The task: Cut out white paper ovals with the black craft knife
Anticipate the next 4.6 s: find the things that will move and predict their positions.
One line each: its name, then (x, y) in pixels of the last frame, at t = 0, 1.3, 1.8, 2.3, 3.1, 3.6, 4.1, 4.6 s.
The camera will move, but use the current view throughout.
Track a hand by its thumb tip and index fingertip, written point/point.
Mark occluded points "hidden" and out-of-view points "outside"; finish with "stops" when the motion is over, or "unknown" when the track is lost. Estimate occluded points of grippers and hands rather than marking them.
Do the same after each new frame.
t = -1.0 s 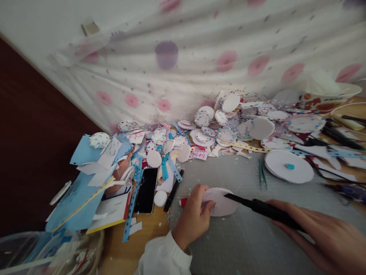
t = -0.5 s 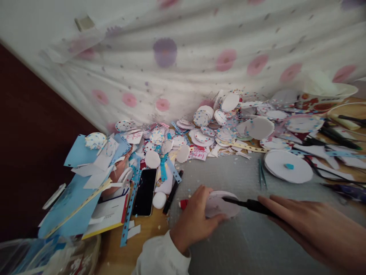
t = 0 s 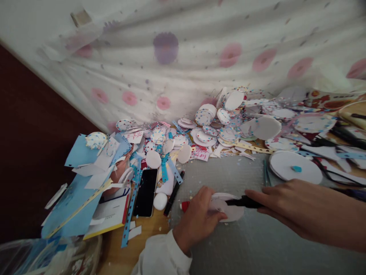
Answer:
black craft knife: hidden (241, 216) (248, 227) (260, 222) (280, 214) stops
white paper disc with center nub: (226, 207) (216, 197) (217, 207) (166, 187) (247, 269) (253, 274) (243, 213) (236, 211)
left hand: (225, 214)/(220, 202) (216, 200)/(207, 192) (217, 207)/(205, 198) (174, 196)/(165, 191) (211, 200)/(220, 231) (223, 200)/(227, 235) (222, 194)/(219, 195) (242, 216)/(224, 217)

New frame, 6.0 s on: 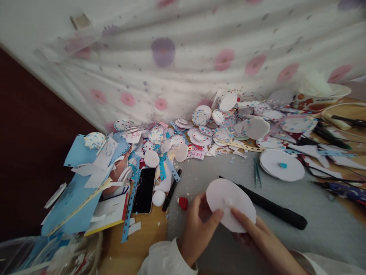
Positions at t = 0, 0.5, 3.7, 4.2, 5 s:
black craft knife: (267, 205) (267, 205) (256, 195) (246, 193) (242, 211)
white paper disc with center nub: (230, 205) (223, 221) (221, 196) (217, 194) (218, 193)
left hand: (221, 210)/(211, 195) (221, 218)/(216, 205) (224, 208)/(221, 196) (219, 203)/(215, 188) (219, 198)/(212, 186)
right hand: (232, 205)/(225, 225) (235, 224)/(233, 222) (262, 189)/(253, 193) (256, 187)/(251, 184) (243, 214)/(241, 216)

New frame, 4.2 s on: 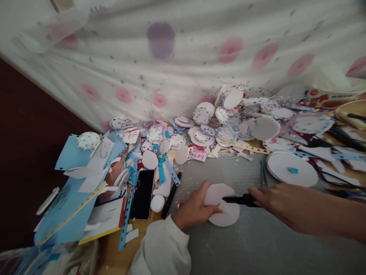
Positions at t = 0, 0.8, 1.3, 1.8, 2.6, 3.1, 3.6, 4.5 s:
black craft knife: (252, 201) (246, 217) (248, 229) (245, 227) (287, 207) (279, 221) stops
white paper disc with center nub: (222, 205) (224, 204) (222, 224) (217, 220) (215, 219) (260, 240) (295, 169) (295, 168)
thick plain white paper disc: (266, 128) (266, 128) (266, 128) (266, 128) (266, 128) (266, 128) (266, 128) (242, 128)
left hand: (223, 213)/(218, 195) (223, 206)/(215, 192) (219, 203)/(206, 194) (213, 201)/(201, 196) (210, 210)/(203, 210) (243, 238)/(236, 230) (211, 217)/(210, 214) (197, 195)/(198, 197)
right hand: (264, 196)/(257, 191) (248, 223)/(246, 223) (251, 238)/(245, 239) (246, 238)/(239, 238) (237, 219)/(241, 213) (257, 214)/(261, 224) (274, 156)/(277, 153) (246, 116)/(242, 113)

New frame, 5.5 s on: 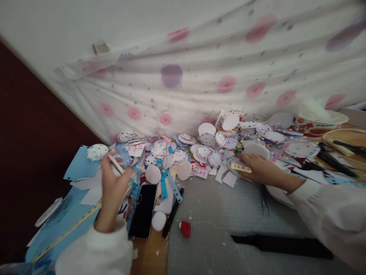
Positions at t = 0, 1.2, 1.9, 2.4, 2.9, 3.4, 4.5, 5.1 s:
bunch of confetti-edged paper discs: (167, 196) (86, 157) stops
pale green paper disc: hidden (220, 202) (213, 217) (212, 212) stops
white paper disc with green strip: hidden (232, 203) (236, 205) (232, 195) (226, 210) (233, 221) (225, 216) (222, 210)
right hand: (235, 167)/(232, 159) (238, 216)/(233, 203) (243, 205)/(238, 201) (236, 205)/(238, 205) (234, 220)/(232, 218) (238, 215)/(235, 217) (239, 228)/(225, 213) (232, 224)/(226, 199)

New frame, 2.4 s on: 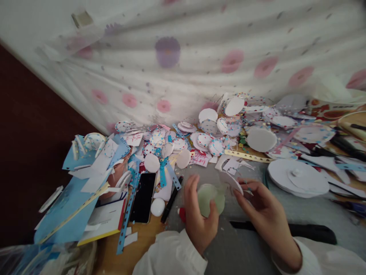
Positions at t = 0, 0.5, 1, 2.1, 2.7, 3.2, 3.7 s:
white paper disc with green strip: (231, 182) (224, 197) (231, 207) (222, 202) (220, 196) (224, 199) (229, 209)
left hand: (212, 202)/(203, 179) (228, 207)/(222, 206) (224, 211)/(226, 211) (222, 210)/(226, 203) (211, 197)/(222, 211) (226, 204)/(229, 224) (236, 222)/(224, 227)
right hand: (235, 192)/(237, 192) (232, 206)/(230, 205) (237, 201)/(234, 204) (237, 214)/(223, 199) (230, 211)/(224, 186) (235, 214)/(226, 189) (238, 221)/(226, 200)

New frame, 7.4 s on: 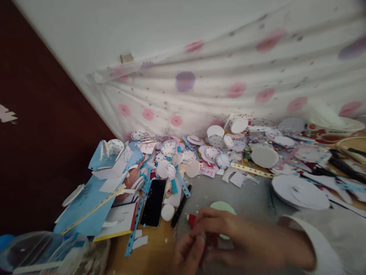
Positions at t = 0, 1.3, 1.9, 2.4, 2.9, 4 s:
bunch of confetti-edged paper discs: (105, 150) (119, 128) (235, 199) (245, 197) (274, 113) (108, 207)
small blue perforated sheet: (102, 158) (117, 136) (237, 180) (231, 185) (229, 205) (163, 152)
white box of blue bits: hidden (126, 153) (229, 228) (229, 222) (226, 235) (234, 238)
white disc with colored dots: (115, 147) (139, 127) (264, 209) hidden hidden (112, 169)
right hand: (199, 247)/(187, 237) (282, 203)/(278, 208) (272, 233)/(255, 186) (268, 210)/(248, 191) (280, 126)/(270, 120) (177, 145)/(176, 140)

